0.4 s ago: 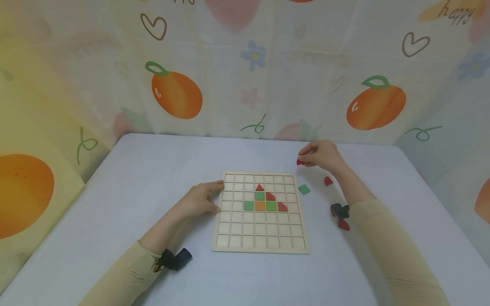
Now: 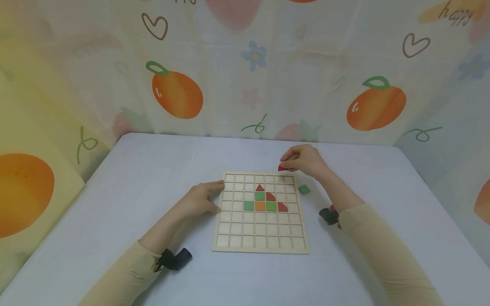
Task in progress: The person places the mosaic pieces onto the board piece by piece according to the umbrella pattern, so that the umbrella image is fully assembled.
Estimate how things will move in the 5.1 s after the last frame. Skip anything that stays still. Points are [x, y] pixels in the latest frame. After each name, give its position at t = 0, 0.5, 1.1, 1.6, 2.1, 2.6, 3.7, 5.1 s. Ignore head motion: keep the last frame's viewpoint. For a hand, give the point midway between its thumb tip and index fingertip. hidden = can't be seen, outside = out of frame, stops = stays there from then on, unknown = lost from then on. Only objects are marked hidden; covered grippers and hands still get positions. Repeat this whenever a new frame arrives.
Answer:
red quarter-circle mosaic piece: [281, 168] [264, 174] [251, 185] [248, 193] stops
right hand: [277, 163] [261, 172] [247, 182] [245, 188] [244, 191] [245, 192] [254, 181] [317, 172]

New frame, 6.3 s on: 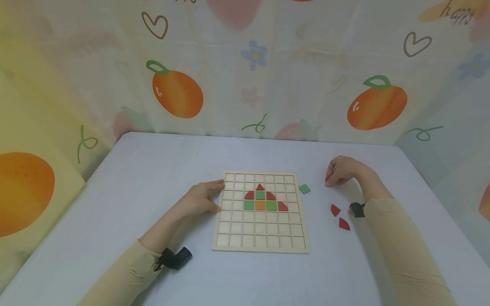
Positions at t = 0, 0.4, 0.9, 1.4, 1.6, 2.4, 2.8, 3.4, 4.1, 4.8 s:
red quarter-circle mosaic piece: [328, 179] [327, 179] [322, 174] [315, 174] [311, 173] [290, 169] [276, 174] [252, 184] [238, 197] [238, 205]
right hand: [322, 181] [320, 180] [316, 175] [310, 171] [306, 170] [286, 167] [272, 171] [250, 181] [236, 193] [236, 202]

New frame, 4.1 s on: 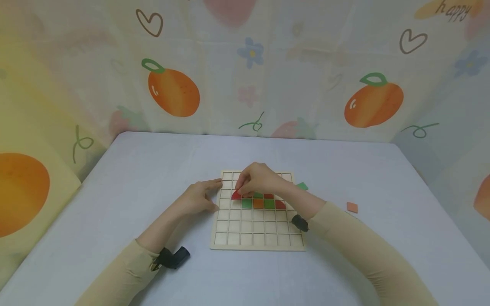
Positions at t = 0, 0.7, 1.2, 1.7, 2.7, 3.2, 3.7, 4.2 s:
right hand: [233, 192] [234, 200] [233, 200] [238, 191] [269, 172] [290, 169] [295, 181] [298, 186]

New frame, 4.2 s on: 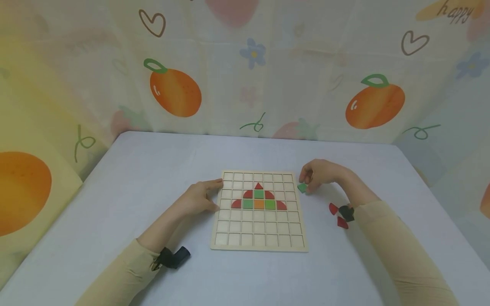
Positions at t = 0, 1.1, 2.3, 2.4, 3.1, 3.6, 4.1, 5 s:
green square mosaic piece: [302, 187] [304, 184] [282, 190] [280, 193] [267, 203] [262, 209] [260, 213] [260, 214]
right hand: [299, 187] [301, 187] [278, 188] [276, 190] [264, 199] [259, 206] [257, 209] [257, 211]

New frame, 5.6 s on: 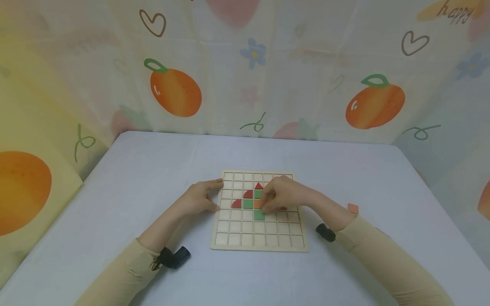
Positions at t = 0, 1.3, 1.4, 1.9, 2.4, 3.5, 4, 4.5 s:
orange square mosaic piece: [353, 209] [353, 209] [353, 209] [353, 209] [353, 209] [353, 206] [347, 198] [335, 189]
right hand: [257, 209] [322, 184] [328, 185] [348, 201] [348, 209] [348, 207] [343, 196] [332, 188]

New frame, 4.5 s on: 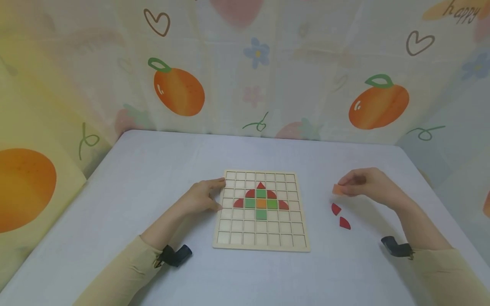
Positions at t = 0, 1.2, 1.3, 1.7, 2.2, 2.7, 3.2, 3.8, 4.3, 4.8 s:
orange square mosaic piece: [338, 190] [284, 201] [281, 204] [270, 214] [262, 223] stops
right hand: [334, 188] [280, 199] [277, 202] [263, 212] [258, 220] [258, 223] [258, 223] [258, 218] [269, 210] [296, 198]

